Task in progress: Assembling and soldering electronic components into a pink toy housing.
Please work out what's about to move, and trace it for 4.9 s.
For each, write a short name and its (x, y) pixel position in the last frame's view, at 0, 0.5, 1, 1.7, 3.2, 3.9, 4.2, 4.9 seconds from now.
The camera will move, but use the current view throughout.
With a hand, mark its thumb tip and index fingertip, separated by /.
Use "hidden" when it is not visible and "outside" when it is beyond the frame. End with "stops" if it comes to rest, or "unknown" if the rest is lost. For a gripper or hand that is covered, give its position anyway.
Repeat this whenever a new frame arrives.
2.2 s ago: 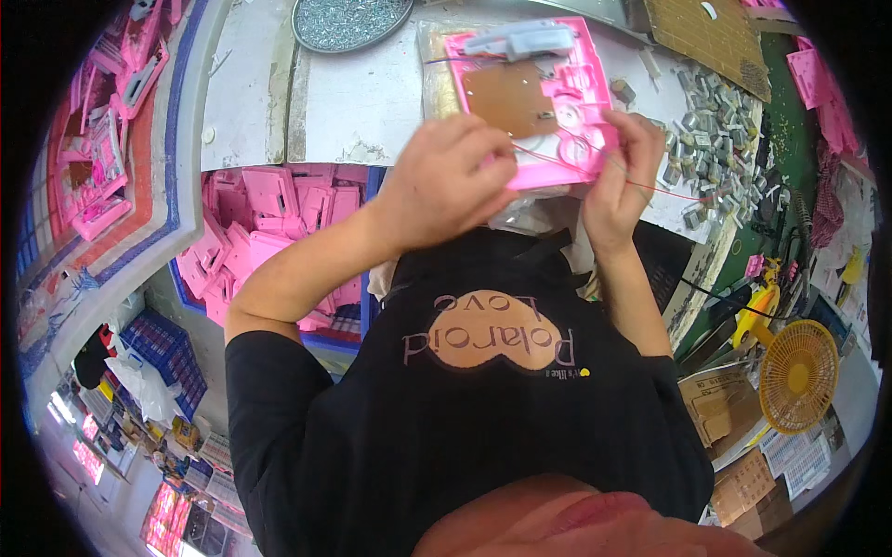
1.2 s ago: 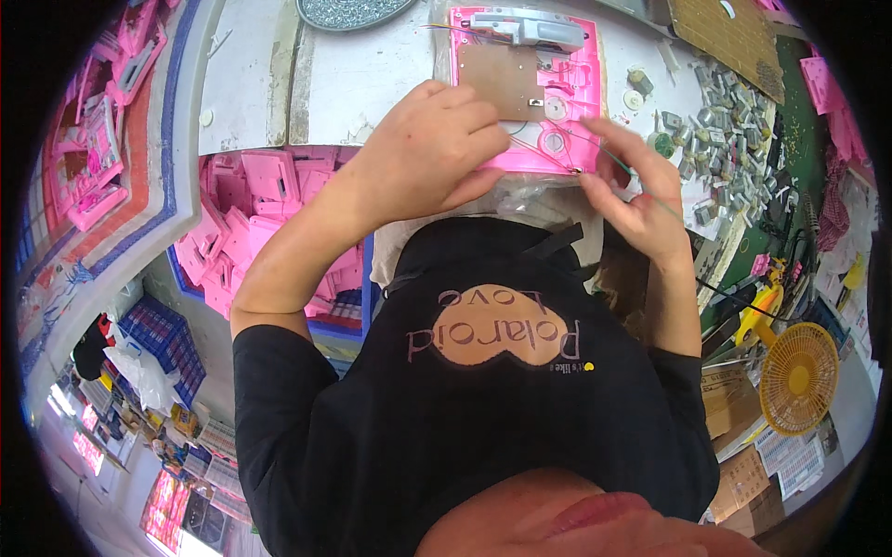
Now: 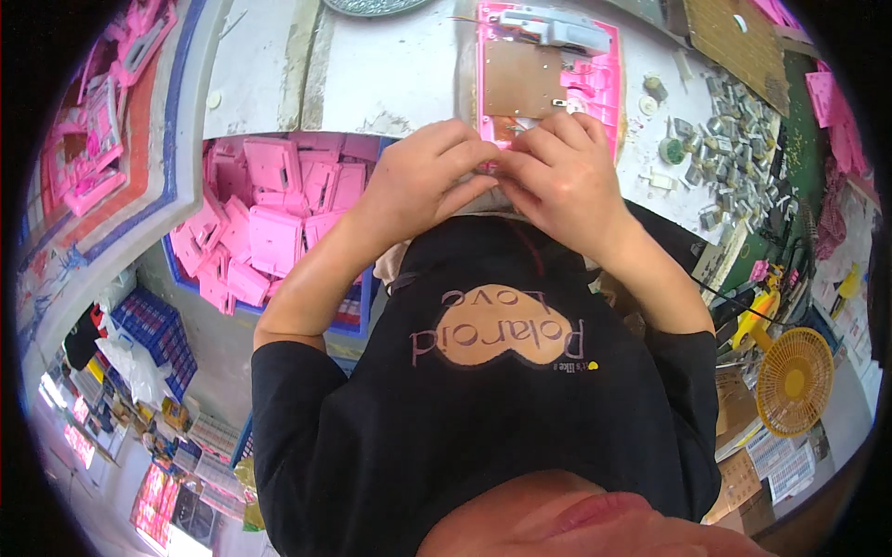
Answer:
left hand: (489, 185)/(491, 165) (489, 178)/(492, 159) (493, 178)/(491, 161) (494, 176)/(492, 161) (504, 179)/(522, 150) (509, 183)/(531, 147) (509, 182)/(531, 148) (515, 176)/(533, 143)
right hand: (512, 172)/(520, 158) (604, 82)/(604, 71) (587, 78)/(585, 68) (606, 101)/(581, 79) (618, 154)/(617, 143) unknown

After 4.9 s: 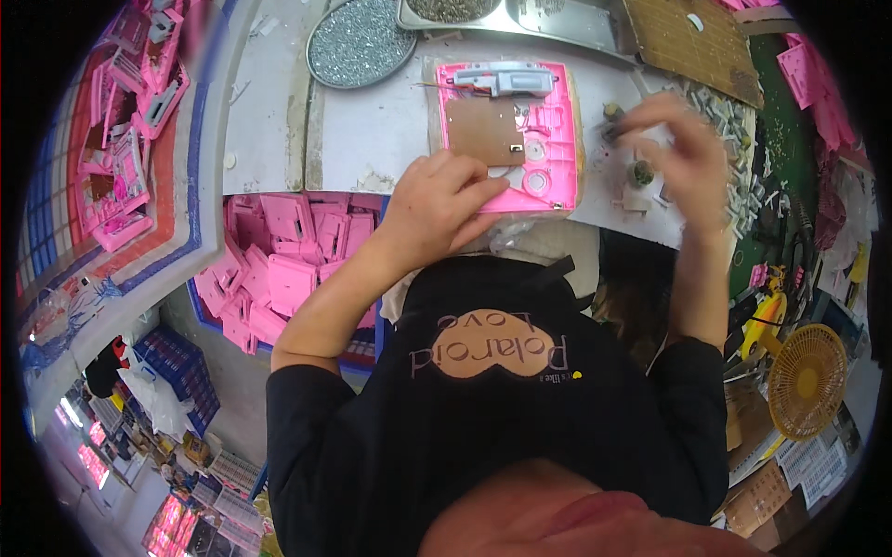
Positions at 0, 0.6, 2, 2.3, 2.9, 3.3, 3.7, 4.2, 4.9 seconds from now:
small round black speaker: (612, 134) (535, 181) stops
white plastic latch with spring: hidden hidden (604, 175) (547, 182) (639, 227) (633, 221) (634, 221) (640, 216) (555, 148)
left hand: (491, 218)/(503, 186) (490, 215)/(501, 186) (524, 125)/(537, 120) (514, 168)/(520, 169) (550, 146)/(550, 136) (535, 166)/(524, 156) (525, 160)/(519, 151) (541, 138)/(543, 134) (524, 122)/(522, 115)
right hand: (653, 126)/(652, 112) (544, 190)/(542, 172) (600, 193)/(606, 156) (558, 215)/(545, 190) (628, 248)/(627, 205) (621, 244)/(623, 204) (624, 241)/(626, 203) (629, 236)/(631, 197) (577, 161)/(568, 135)

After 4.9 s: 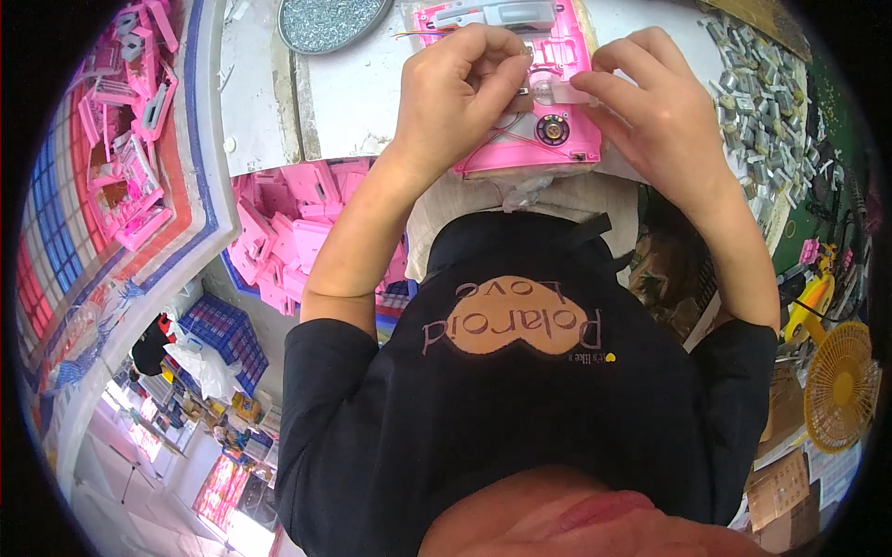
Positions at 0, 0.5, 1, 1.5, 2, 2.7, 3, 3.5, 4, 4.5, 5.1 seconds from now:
small silver metal motor: hidden hidden (725, 77) (685, 100) (734, 155) (751, 176) (752, 177) (695, 121) (638, 135) (601, 132) (599, 159)
left hand: (527, 63)/(524, 55) (539, 86)/(532, 75) (514, 74)/(506, 69) (652, 103)/(670, 81) (757, 40)/(756, 28) (754, 6)/outside (766, 14)/(758, 6) (757, 48)/(750, 35) (590, 162)/(593, 134) (580, 160)/(575, 118) (565, 160)/(563, 142)
right hand: (598, 106)/(581, 75) (576, 106)/(568, 82) (740, 86)/(730, 62) (664, 111)/(670, 76) (727, 176)/(728, 119) (741, 195)/(750, 147) (741, 194)/(754, 149) (694, 134)/(688, 98) (638, 157)/(631, 98) (597, 157)/(585, 101) (596, 175)/(612, 151)

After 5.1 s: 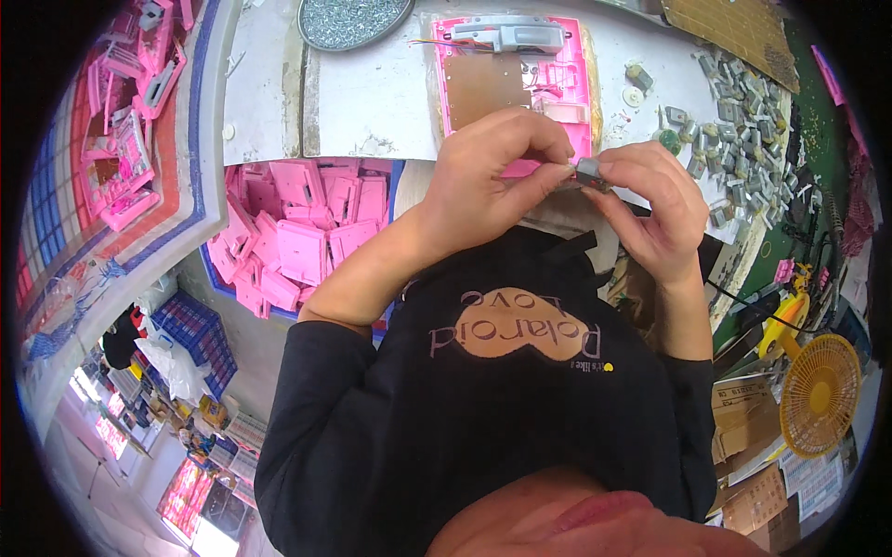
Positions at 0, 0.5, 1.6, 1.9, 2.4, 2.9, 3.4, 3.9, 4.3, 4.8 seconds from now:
small silver metal motor: (592, 173) (606, 171) (568, 76) (569, 74) (567, 73) (564, 71) (560, 70) (569, 74) stops
black soldering iron: (848, 242) (848, 242) (848, 242) (848, 242) (848, 242) (848, 242) (848, 242) (848, 242) (830, 248) (720, 200)
left hand: (560, 173)/(560, 156) (560, 162)/(560, 141) (523, 143)/(527, 127) (468, 70)/(457, 54) (483, 95)/(472, 89) (449, 111)/(428, 78) (541, 78)/(553, 49) (558, 76)/(555, 66) (558, 87)/(551, 80) (553, 86)/(546, 76)
right hand: (588, 189)/(606, 165) (598, 185)/(617, 164) (575, 88)/(570, 60) (577, 88)/(572, 59) (510, 63)/(502, 50) (513, 65)/(496, 52) (563, 69)/(563, 54) (696, 133)/(706, 126) (838, 281)/(832, 269) (719, 219)/(728, 194)

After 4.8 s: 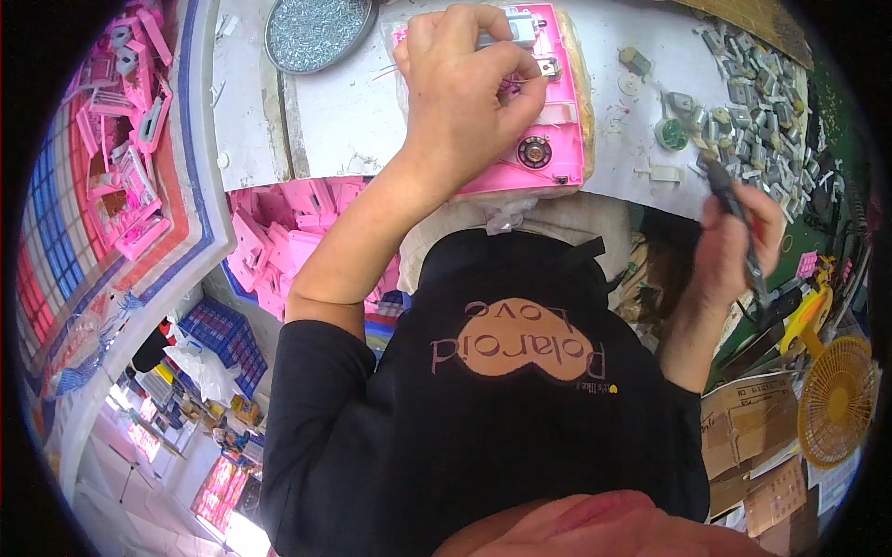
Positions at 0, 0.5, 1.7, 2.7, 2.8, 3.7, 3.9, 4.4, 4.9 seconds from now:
black soldering iron: (730, 206) (646, 153) (634, 161) (659, 162) (660, 160) (630, 141) (643, 144) (655, 149) (657, 150)
right hand: (734, 220)/(744, 190) (645, 177)/(660, 149) (628, 181)/(647, 158) (647, 182)/(670, 157) (647, 181)/(671, 157) (621, 161)/(639, 136) (632, 166)/(653, 141) (641, 168)/(663, 142) (641, 167)/(663, 143)

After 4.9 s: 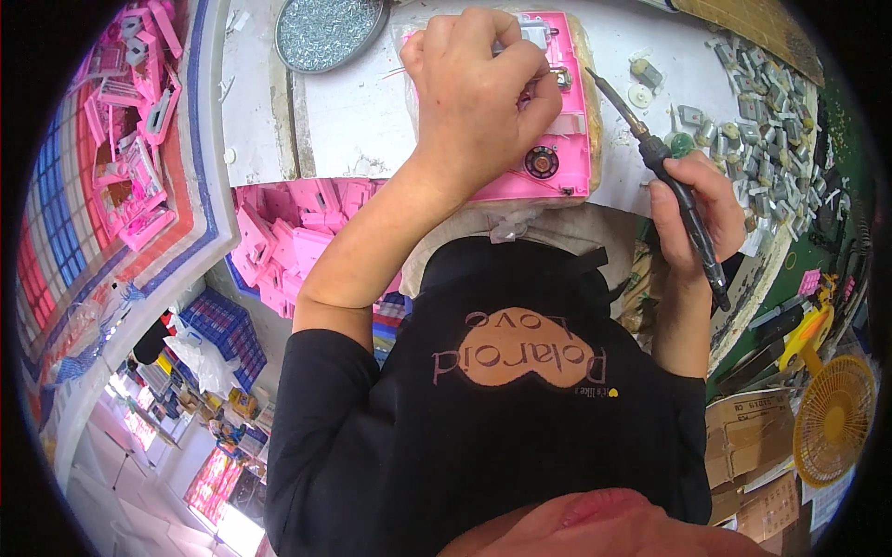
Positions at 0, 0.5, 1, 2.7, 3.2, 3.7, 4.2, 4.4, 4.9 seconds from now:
black soldering iron: (665, 170) (663, 171) (663, 174) (645, 184) (644, 180) (654, 185) stops
right hand: (648, 180)/(671, 158) (646, 184)/(667, 161) (646, 189)/(668, 166) (628, 195)/(648, 180) (626, 191)/(645, 173) (636, 196)/(658, 177) stops

